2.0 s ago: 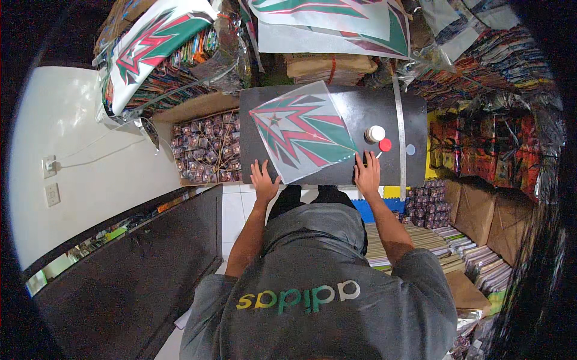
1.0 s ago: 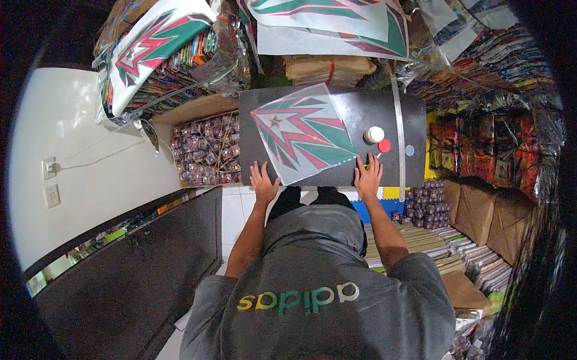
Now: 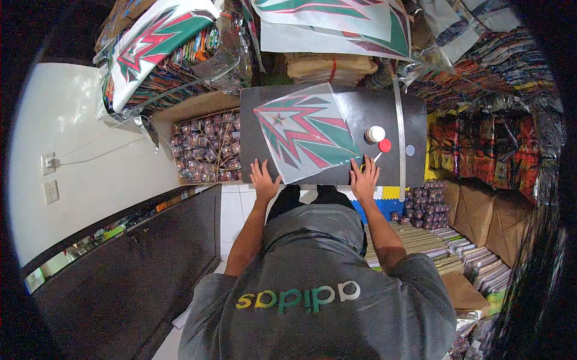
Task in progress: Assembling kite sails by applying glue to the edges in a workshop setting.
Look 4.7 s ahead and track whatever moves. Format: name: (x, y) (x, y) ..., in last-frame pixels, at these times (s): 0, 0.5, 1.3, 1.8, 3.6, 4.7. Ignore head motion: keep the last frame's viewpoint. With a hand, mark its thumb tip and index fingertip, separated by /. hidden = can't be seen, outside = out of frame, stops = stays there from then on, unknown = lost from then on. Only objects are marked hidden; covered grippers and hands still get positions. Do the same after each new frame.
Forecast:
right hand: (352, 173)/(352, 159) (354, 169)/(357, 157) (351, 171)/(353, 160) (333, 177)/(332, 166) (336, 177)/(339, 168) (330, 173)/(332, 168)

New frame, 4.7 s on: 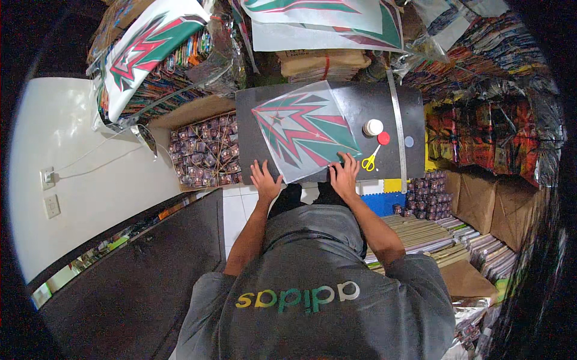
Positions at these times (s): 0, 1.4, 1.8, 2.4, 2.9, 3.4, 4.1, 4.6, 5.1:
right hand: (330, 169)/(333, 165) (344, 175)/(344, 160) (339, 177)/(335, 164) (338, 176)/(335, 164) (353, 170)/(353, 159) (349, 175)/(346, 160) (333, 181)/(332, 166) (332, 180)/(331, 166) (361, 159)/(360, 152)

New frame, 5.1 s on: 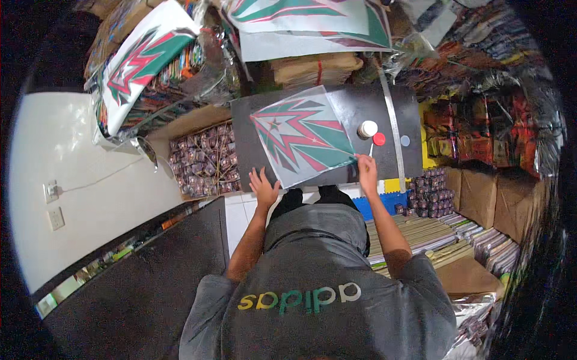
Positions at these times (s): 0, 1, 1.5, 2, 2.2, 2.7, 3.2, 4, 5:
white kite with green and red star pattern: (301, 137) (305, 132) (305, 132) (306, 131) (298, 138) (300, 136) (287, 149) (277, 154) (292, 140)
left hand: (278, 182)/(261, 168) (356, 141)/(356, 121) (359, 139)/(359, 121) (302, 154)/(286, 141) (269, 179)/(259, 179) (277, 175)/(269, 175) (257, 177)/(246, 174) (245, 176)/(245, 176) (252, 169)/(252, 170)
right hand: (356, 161)/(355, 154) (360, 140)/(360, 133) (368, 134)/(365, 132) (368, 144)/(359, 146) (358, 151)/(352, 152) (349, 160)/(346, 163) (336, 185)/(335, 191) (335, 198)/(334, 200) (372, 171)/(370, 172)

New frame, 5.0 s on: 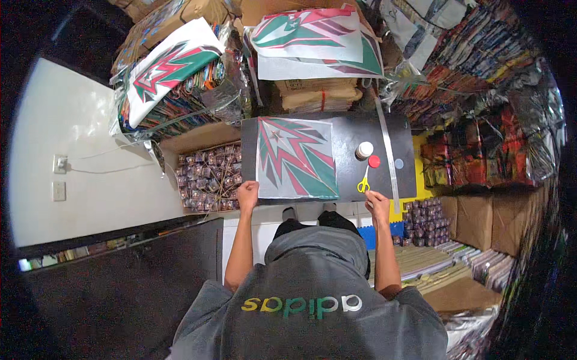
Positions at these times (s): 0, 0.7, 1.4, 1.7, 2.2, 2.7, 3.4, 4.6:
white kite with green and red star pattern: (296, 158) (299, 162) (292, 164) (285, 169) (281, 171) (287, 169) (297, 175) (287, 145)
left hand: (256, 182)/(255, 183) (260, 191)/(260, 192) (251, 190)/(251, 191) (245, 195)/(245, 196) (244, 193)/(244, 194) (248, 188)/(249, 188) (257, 205)/(258, 204) (249, 169)/(247, 166)
right hand: (369, 191)/(367, 192) (381, 175)/(379, 177) (367, 176)/(366, 177) (350, 186)/(351, 190) (340, 204)/(343, 205) (326, 203)/(328, 205) (337, 205)/(341, 205) (329, 166)/(329, 161)

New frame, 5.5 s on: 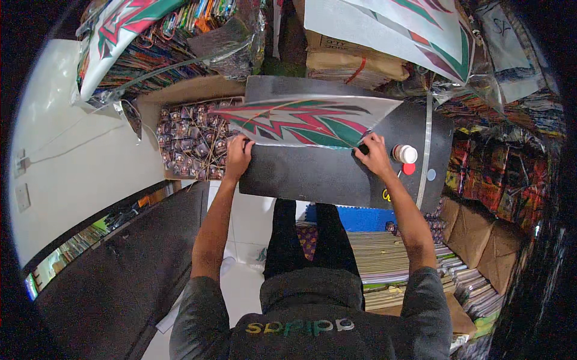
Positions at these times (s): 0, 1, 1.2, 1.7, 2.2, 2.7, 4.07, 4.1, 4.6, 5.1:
white kite with green and red star pattern: (305, 122) (301, 189) (304, 188) (303, 186) (303, 181) stops
left hand: (253, 142)/(248, 138) (253, 146)/(253, 141) (254, 146)/(255, 139) (252, 146)/(257, 140) (250, 146)/(258, 139) (262, 149)/(260, 132) (293, 143)/(260, 134) (293, 143)/(260, 134) (290, 132)/(256, 134) (272, 130)/(249, 128)
right hand: (357, 151)/(361, 143) (359, 149)/(358, 142) (360, 148)/(358, 142) (364, 151)/(359, 142) (351, 149)/(357, 143) (347, 148)/(357, 140) (339, 155)/(353, 138) (339, 155)/(353, 138) (328, 154)/(339, 134) (327, 157)/(341, 136)

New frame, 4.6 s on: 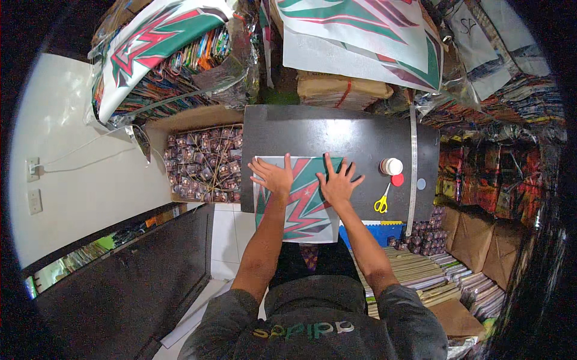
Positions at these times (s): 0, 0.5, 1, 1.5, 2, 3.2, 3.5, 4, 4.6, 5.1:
left hand: (286, 156)/(255, 158) (270, 154)/(249, 153) (276, 159)/(257, 149) (320, 185)/(310, 159) (291, 173)/(275, 154) unknown

